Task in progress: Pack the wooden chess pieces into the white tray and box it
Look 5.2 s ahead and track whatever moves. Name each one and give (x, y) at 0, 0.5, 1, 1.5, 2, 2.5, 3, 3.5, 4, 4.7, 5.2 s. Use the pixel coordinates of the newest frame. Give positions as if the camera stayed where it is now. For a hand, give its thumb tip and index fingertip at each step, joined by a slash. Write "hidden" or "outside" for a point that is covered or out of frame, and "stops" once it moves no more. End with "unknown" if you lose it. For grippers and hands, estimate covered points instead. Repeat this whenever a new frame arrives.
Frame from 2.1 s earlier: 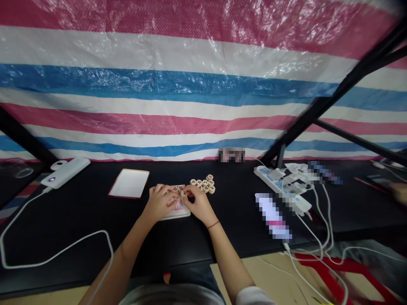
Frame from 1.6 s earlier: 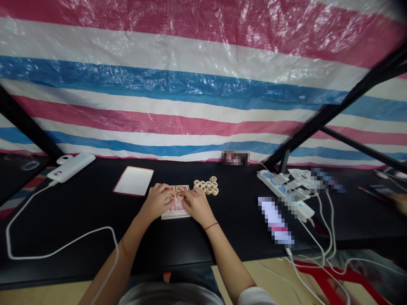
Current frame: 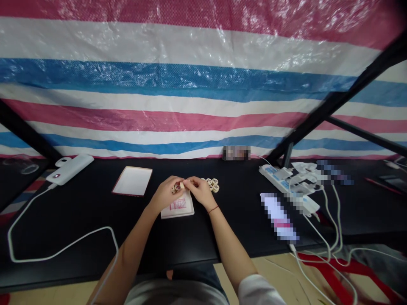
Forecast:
round wooden chess piece: (182, 185) (186, 195) hidden hidden hidden (180, 195) (176, 193) stops
round wooden chess piece: hidden (201, 177) (198, 178) (195, 186) (192, 190) (188, 192) stops
left hand: (181, 189)/(184, 182) (185, 197)/(186, 197) (187, 198)/(188, 199) (187, 197)/(187, 200) (185, 195)/(184, 198) (181, 198)/(182, 193) (173, 197)/(176, 190) (178, 198)/(181, 185) (180, 195)/(180, 181) (166, 197)/(168, 195) (165, 203)/(167, 206)
right hand: (185, 181)/(185, 184) (203, 172)/(199, 175) (198, 176)/(196, 176) (194, 189)/(194, 183) (191, 193)/(192, 188) (189, 196)/(189, 194) (186, 196)/(184, 195) (195, 183)/(195, 178) (195, 181)/(194, 179) (175, 186)/(176, 183) (175, 193)/(177, 188)

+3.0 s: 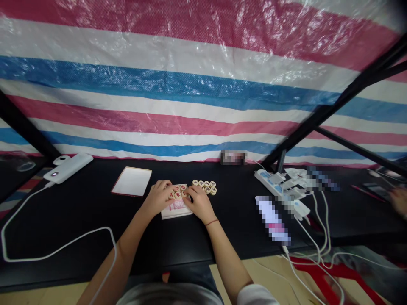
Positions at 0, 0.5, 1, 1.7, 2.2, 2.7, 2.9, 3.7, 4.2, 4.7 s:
round wooden chess piece: hidden hidden hidden (176, 186) (178, 190) (165, 202) stops
left hand: (172, 198)/(175, 191) (177, 199)/(180, 186) (179, 196)/(179, 182) (165, 197)/(168, 195) (165, 203)/(166, 206) (156, 195)/(159, 196) (155, 194)/(159, 195) (157, 195)/(161, 196) (160, 197)/(163, 197) (167, 196)/(170, 187)
right hand: (185, 197)/(183, 196) (194, 185)/(194, 180) (193, 183)/(193, 181) (175, 186)/(176, 184) (175, 194)/(177, 189) (167, 207)/(165, 205) (166, 205)/(164, 205) (194, 188)/(191, 185) (198, 184)/(199, 180) (180, 186)/(179, 181)

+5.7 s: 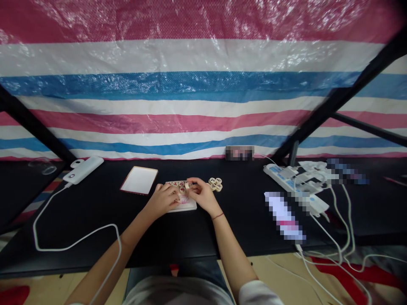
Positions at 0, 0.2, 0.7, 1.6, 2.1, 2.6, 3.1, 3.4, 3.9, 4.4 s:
round wooden chess piece: (188, 186) (180, 196) (177, 197) (177, 196) (177, 196) hidden hidden hidden hidden hidden
round wooden chess piece: hidden hidden hidden hidden (197, 178) (181, 194) (183, 198) (179, 198) (181, 197) (183, 198)
round wooden chess piece: hidden hidden hidden hidden (200, 180) (192, 187) (190, 196) (186, 197) (186, 198) (191, 199)
left hand: (179, 200)/(178, 201) (173, 195)/(175, 195) (166, 191)/(169, 191) (164, 191)/(166, 191) (172, 189)/(173, 180) (183, 195)/(185, 191) (184, 202)/(182, 197) (179, 200)/(178, 197) stops
right hand: (187, 190)/(186, 182) (183, 199)/(181, 197) (181, 201)/(179, 200) (208, 181)/(209, 178) (194, 177)/(195, 176) (189, 181)/(191, 182) (191, 201)/(189, 194) (186, 201)/(186, 199) (185, 201)/(182, 197) (191, 201)/(188, 198)

